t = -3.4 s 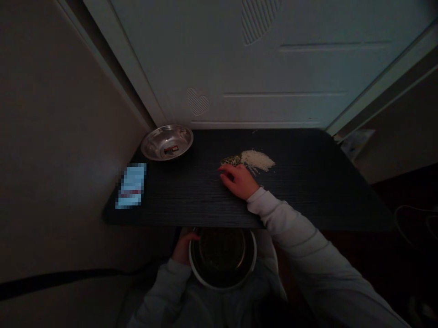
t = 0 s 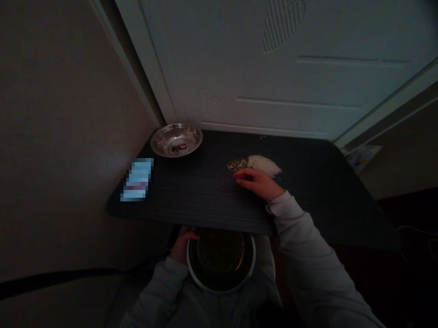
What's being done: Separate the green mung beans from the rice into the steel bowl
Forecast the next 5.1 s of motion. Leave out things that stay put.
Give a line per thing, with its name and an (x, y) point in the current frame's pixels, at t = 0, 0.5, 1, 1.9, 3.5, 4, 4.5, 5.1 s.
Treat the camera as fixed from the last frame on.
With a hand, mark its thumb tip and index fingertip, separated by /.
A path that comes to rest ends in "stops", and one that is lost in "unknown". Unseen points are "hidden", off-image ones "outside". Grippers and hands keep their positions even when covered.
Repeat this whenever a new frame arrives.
clear plastic scraper: (231, 183) (236, 197) (238, 210) (224, 218) (229, 185) stops
right hand: (238, 183)/(233, 178) (240, 195)/(236, 191) (238, 206)/(236, 202) (234, 219)/(234, 214) (235, 181)/(235, 180) (234, 183)/(233, 183) stops

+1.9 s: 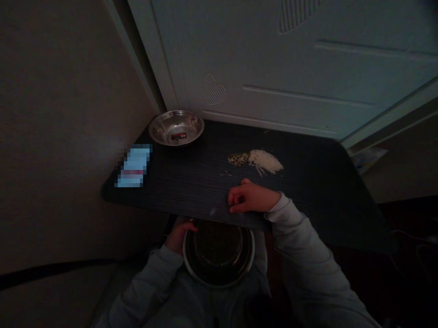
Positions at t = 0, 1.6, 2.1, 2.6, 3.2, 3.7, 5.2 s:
clear plastic scraper: (220, 211) (228, 178) (227, 180) (225, 181) (225, 180) (226, 180) (224, 190)
right hand: (231, 212)/(231, 208) (235, 174)/(234, 174) (233, 177)/(233, 177) (232, 178)/(231, 178) (232, 177)/(232, 177) (232, 177)/(231, 177) (228, 187)/(229, 186)

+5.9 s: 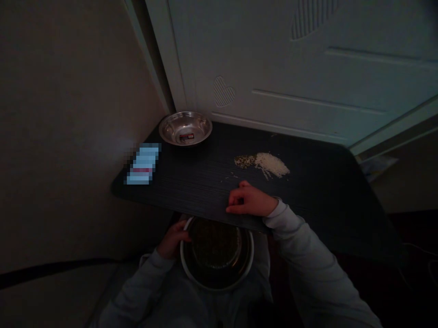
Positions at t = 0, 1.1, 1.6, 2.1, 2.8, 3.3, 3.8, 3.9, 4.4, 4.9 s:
large steel bowl with mung beans: (216, 252) (202, 247) (202, 246) (206, 248) (206, 250) (206, 250) (211, 245) (212, 244) (211, 250) (209, 250)
clear plastic scraper: (220, 210) (211, 192) (208, 200) (209, 209) (233, 177) (249, 182) (263, 172) (264, 173) (291, 169) (272, 172)
left hand: (190, 240)/(196, 228) (177, 236)/(181, 224) (178, 235)/(179, 228) (181, 236)/(184, 228) (183, 236)/(188, 223) (183, 235)/(190, 221) unknown
right hand: (227, 214)/(233, 210) (219, 193)/(219, 192) (215, 202)/(222, 203) (215, 210)/(223, 209) (238, 177)/(244, 189) (256, 181)/(263, 195) (270, 174)/(278, 185) (272, 173)/(279, 183) (301, 168)/(305, 177) (277, 170)/(281, 176)

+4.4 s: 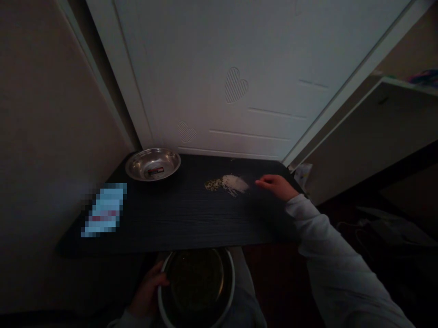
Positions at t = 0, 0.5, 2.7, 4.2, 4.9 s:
clear plastic scraper: (249, 185) (238, 190) hidden (214, 186) (213, 186)
right hand: (255, 183)/(259, 190) (241, 188)/(245, 192) (220, 255)/(208, 244) (222, 184)/(218, 180) (221, 184)/(218, 181)

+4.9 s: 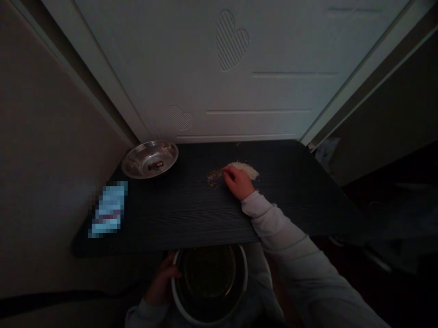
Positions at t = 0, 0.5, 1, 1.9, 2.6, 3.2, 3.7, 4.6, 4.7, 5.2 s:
clear plastic scraper: (216, 177) (213, 180) (213, 183) (211, 188) (214, 190) (217, 193) (218, 191) (218, 190) (217, 190) (225, 201)
right hand: (225, 175)/(221, 171) (222, 178)/(218, 174) (220, 181)/(215, 177) (217, 187)/(211, 184) (223, 187)/(218, 186) (225, 187)/(221, 187) (227, 185)/(223, 185) (227, 186)/(222, 184) (226, 187)/(222, 185) (223, 196)/(219, 194)

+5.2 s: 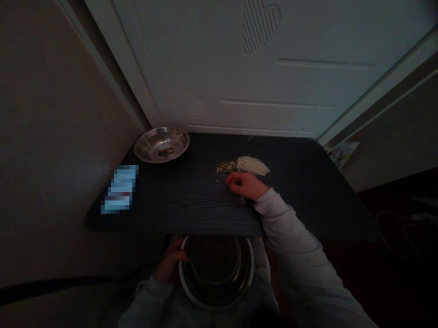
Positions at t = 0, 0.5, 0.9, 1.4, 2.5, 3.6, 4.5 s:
clear plastic scraper: (232, 193) (230, 190) (224, 185) (225, 184) (228, 179) (228, 206) (214, 218)
right hand: (231, 188)/(227, 186) (233, 184)/(229, 183) (233, 181)/(230, 179) (234, 180)/(231, 179) (235, 175)/(231, 173) (224, 200)/(223, 199) (220, 215)/(224, 210)

